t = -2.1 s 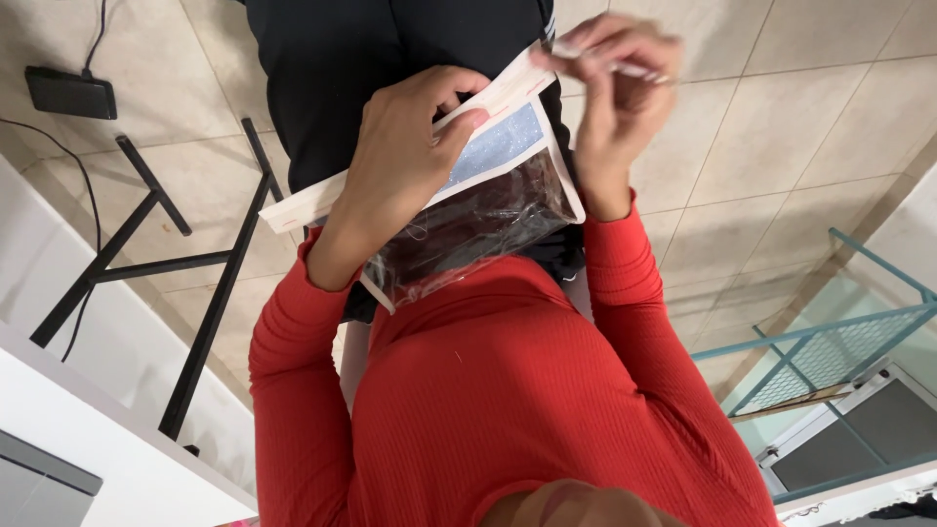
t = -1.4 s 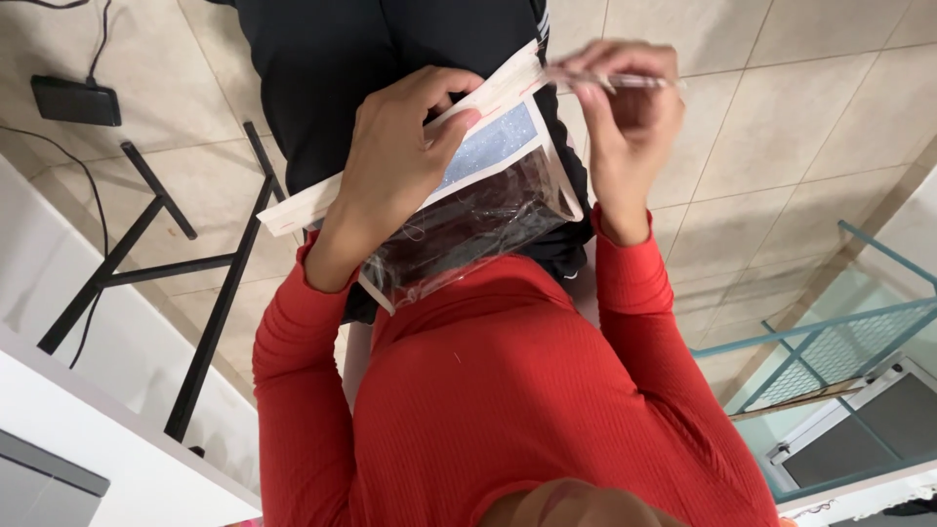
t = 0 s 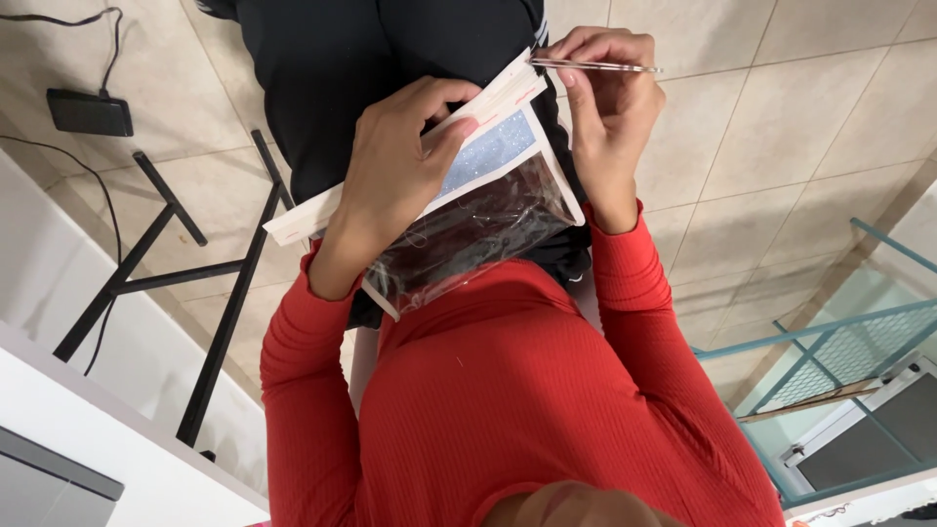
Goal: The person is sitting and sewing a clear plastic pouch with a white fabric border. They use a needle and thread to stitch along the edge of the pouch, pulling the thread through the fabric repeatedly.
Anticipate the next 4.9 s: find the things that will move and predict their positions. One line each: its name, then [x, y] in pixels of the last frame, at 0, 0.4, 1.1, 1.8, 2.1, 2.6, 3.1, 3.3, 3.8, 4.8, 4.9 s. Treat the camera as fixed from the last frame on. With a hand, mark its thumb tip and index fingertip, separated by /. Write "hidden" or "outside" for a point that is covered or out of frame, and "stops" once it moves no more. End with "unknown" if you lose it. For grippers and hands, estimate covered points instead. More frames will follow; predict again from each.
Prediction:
slim metal tweezers with pink decoration: [593, 64] [664, 39] [611, 46] [621, 45] [621, 78] [562, 102] [548, 133] [536, 123] [550, 114] [508, 153] [503, 156]
left hand: [470, 115]/[476, 100] [471, 117]/[478, 99] [470, 117]/[477, 100] [473, 114]/[480, 100] [471, 116]/[479, 101] [470, 117]/[480, 102] [471, 123]/[463, 117] [468, 122]/[461, 120] [467, 120]/[461, 120] [424, 169]/[443, 109] [419, 171]/[441, 104]
right hand: [565, 60]/[581, 55] [628, 31]/[647, 31] [586, 51]/[603, 42] [595, 36]/[612, 34] [597, 71]/[614, 63] [530, 94]/[547, 90] [521, 125]/[536, 119] [508, 117]/[519, 113] [519, 109]/[530, 108] [482, 155]/[488, 146] [482, 155]/[483, 148]

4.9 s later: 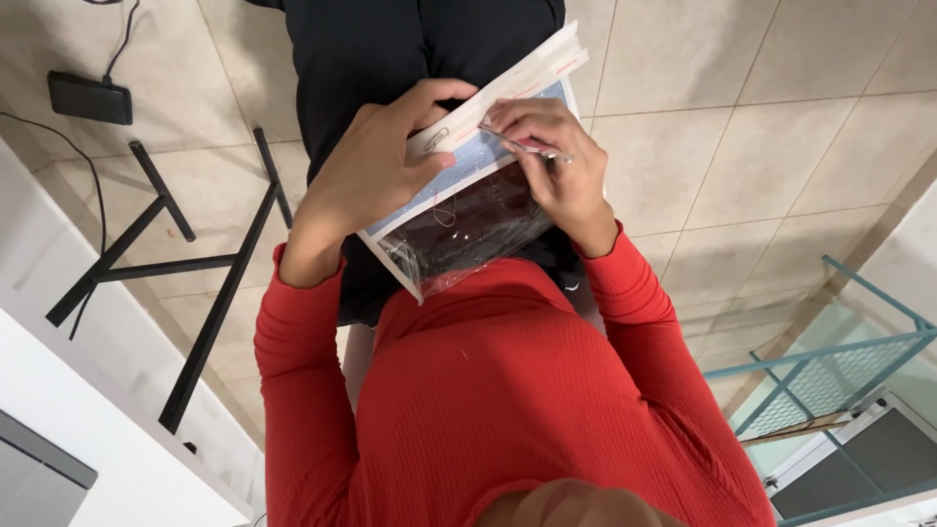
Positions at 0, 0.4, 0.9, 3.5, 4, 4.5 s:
slim metal tweezers with pink decoration: [527, 146] [572, 164] [572, 145] [473, 193] [473, 193] [484, 204]
left hand: [447, 155]/[472, 93] [446, 130]/[463, 109] [443, 181]/[452, 205] unknown
right hand: [511, 140]/[513, 133] [544, 166]/[548, 155] [560, 156]/[556, 151] unknown

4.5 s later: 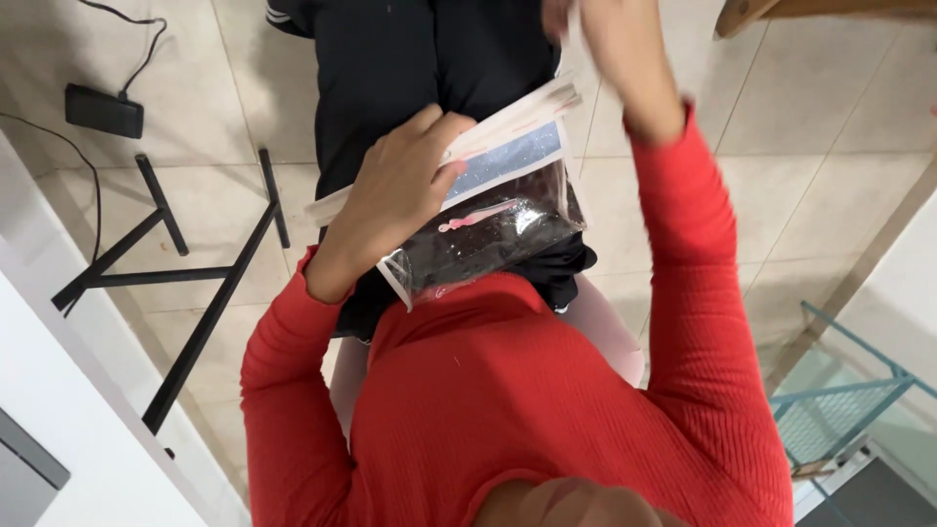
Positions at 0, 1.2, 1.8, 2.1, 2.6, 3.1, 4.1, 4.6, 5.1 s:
small dark thread snips: hidden [534, 156] [527, 155] [525, 162] [526, 159] [539, 153] [560, 140] [571, 132] [580, 127]
left hand: [460, 161]/[467, 138] [509, 149]/[494, 147] [513, 151]/[495, 144] [515, 150]/[493, 148] [509, 150]/[485, 154] [512, 151]/[490, 151] [510, 149]/[507, 131] [508, 146]/[513, 121] [514, 146]/[515, 125]
right hand: outside [524, 155]/[532, 180] [521, 160]/[529, 179] [518, 164]/[531, 187] [519, 162]/[530, 183] [532, 155]/[523, 177] [554, 142]/[551, 170] [560, 133]/[550, 157] [574, 127]/[565, 156]

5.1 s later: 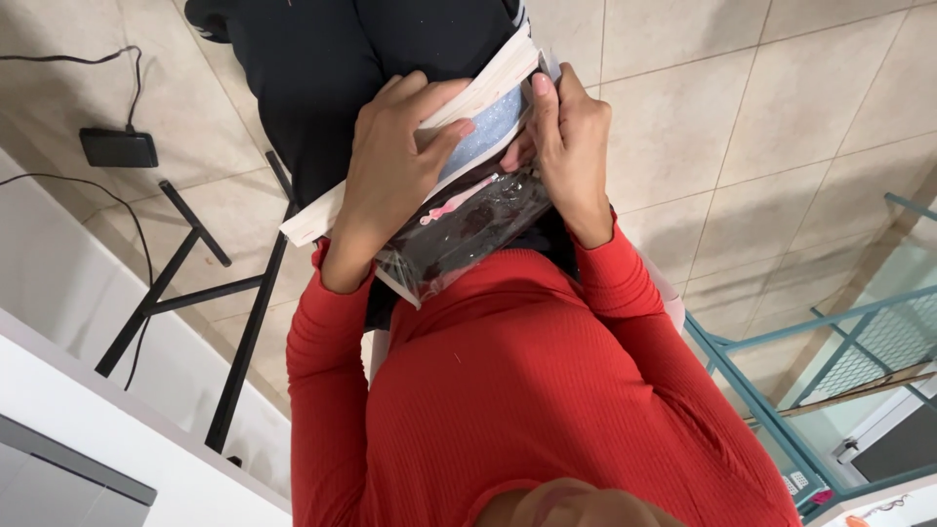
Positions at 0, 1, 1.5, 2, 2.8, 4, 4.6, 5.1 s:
clear plastic zip pouch with white border and blue band: [457, 189] [454, 190] [458, 169] [457, 176] [460, 172] [479, 155] stops
slim metal tweezers with pink decoration: [458, 199] [457, 201] [468, 185] [460, 200] [465, 192] [527, 155] hidden hidden
small dark thread snips: [549, 73] [544, 76] [576, 95] [474, 133] [494, 112] [457, 145] [469, 139] [469, 139]
left hand: [472, 116]/[473, 88] [467, 120]/[470, 87] [478, 90]/[469, 49] [435, 140]/[423, 128] [432, 146]/[422, 124] [391, 172]/[388, 144] stops
right hand: [539, 77]/[540, 111] [534, 84]/[537, 117] [556, 102]/[547, 124] [461, 146]/[473, 130] [485, 126]/[498, 119] [450, 164]/[463, 157] [461, 159]/[475, 150] [460, 154]/[476, 149]

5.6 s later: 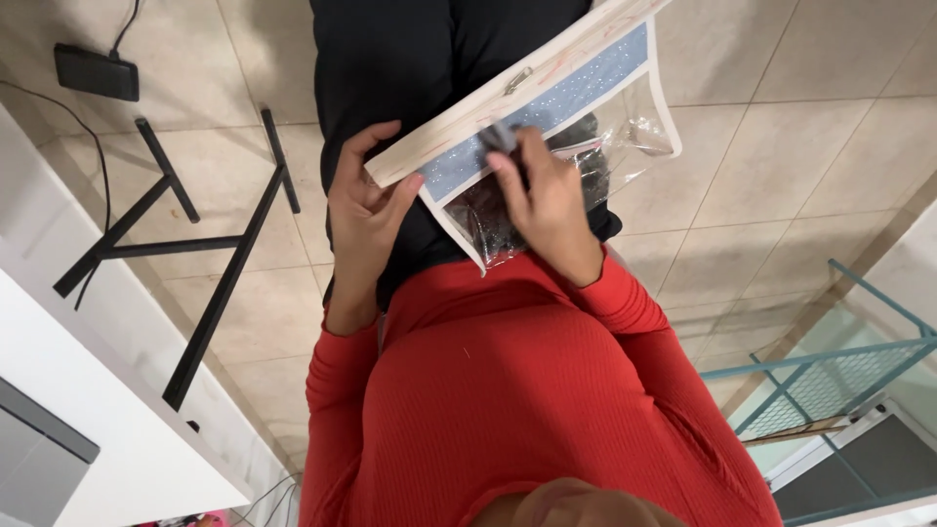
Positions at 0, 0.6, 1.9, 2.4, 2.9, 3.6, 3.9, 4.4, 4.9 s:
clear plastic zip pouch with white border and blue band: [539, 135] [535, 137] [530, 141] [532, 142] [538, 141] [518, 146] [511, 141] stops
slim metal tweezers with pink decoration: [580, 146] [555, 157] [532, 166] [535, 166] [537, 166] [518, 169] [510, 163] stops
small dark thread snips: [499, 141] [468, 157] [422, 169] [425, 168] [427, 160] [413, 183] [405, 172] stops
left hand: [421, 172]/[395, 128] [423, 163]/[402, 132] [385, 165]/[390, 163] [381, 169]/[393, 166] [387, 170]/[399, 170] [393, 174]/[402, 174] [395, 174]/[399, 166] stops
right hand: [486, 157]/[502, 148] [458, 172]/[470, 164] [415, 187]/[428, 179] [419, 184]/[433, 178] [423, 175]/[433, 175] [409, 193]/[405, 209] [396, 181]/[402, 201] stops

